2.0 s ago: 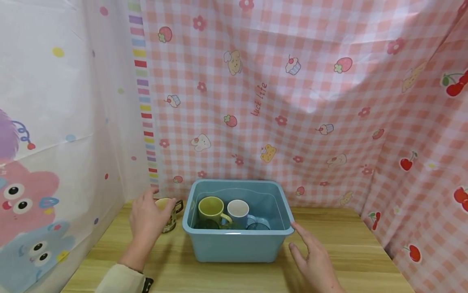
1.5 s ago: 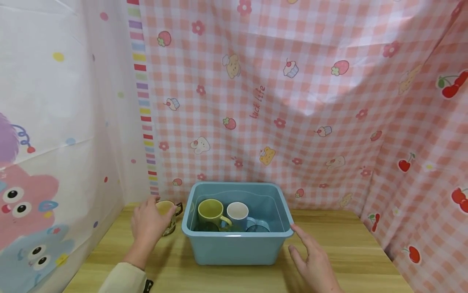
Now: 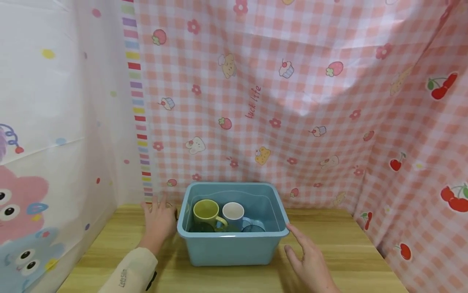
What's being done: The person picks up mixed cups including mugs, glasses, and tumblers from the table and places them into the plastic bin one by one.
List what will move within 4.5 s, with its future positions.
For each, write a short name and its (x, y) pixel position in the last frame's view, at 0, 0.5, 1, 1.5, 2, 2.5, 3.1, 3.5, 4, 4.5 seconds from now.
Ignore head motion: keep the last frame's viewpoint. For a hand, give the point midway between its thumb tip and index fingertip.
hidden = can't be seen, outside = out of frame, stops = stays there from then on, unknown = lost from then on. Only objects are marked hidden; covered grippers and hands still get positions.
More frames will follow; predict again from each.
cream patterned mug with brown rim: hidden (158, 222) (155, 224) (154, 223) (156, 221) (159, 206) (167, 193) (176, 187) (189, 185) (203, 184)
left hand: (179, 211) (154, 220) (152, 225) (149, 221) (146, 216) (147, 202) (153, 189) (163, 185) (177, 182) (190, 182)

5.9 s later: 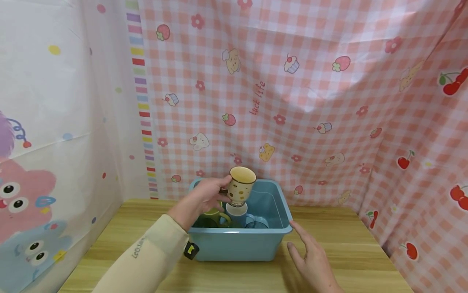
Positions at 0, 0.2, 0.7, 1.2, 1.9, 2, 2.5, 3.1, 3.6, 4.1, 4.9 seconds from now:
cream patterned mug with brown rim: (241, 186) (243, 187) (247, 188) (250, 188) (253, 186) (254, 186) (255, 187) (260, 196) (261, 197) (263, 204) (262, 206)
left hand: (230, 178) (232, 179) (236, 183) (238, 183) (244, 181) (245, 181) (250, 185) (257, 195) (258, 201) (259, 207) (255, 208)

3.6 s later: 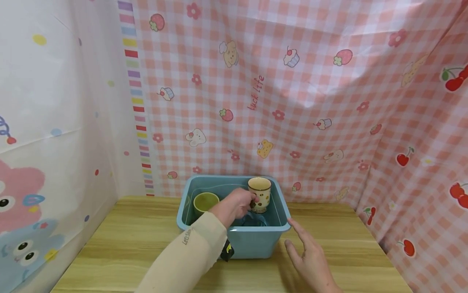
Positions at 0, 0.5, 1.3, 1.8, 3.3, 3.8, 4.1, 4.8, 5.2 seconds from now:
cream patterned mug with brown rim: (259, 195) (261, 201) (260, 204) (259, 208) stops
left hand: (256, 198) (257, 204) (253, 206) (250, 208) (248, 196) (246, 189) (241, 183) (230, 176) (219, 172)

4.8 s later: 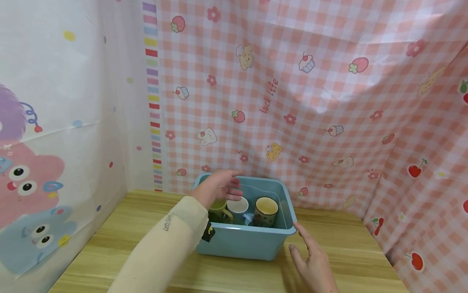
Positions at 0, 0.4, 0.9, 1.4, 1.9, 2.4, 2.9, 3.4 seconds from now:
left hand: (239, 176) (228, 171) (215, 169) (204, 167) (187, 168) (173, 176) (167, 186) unknown

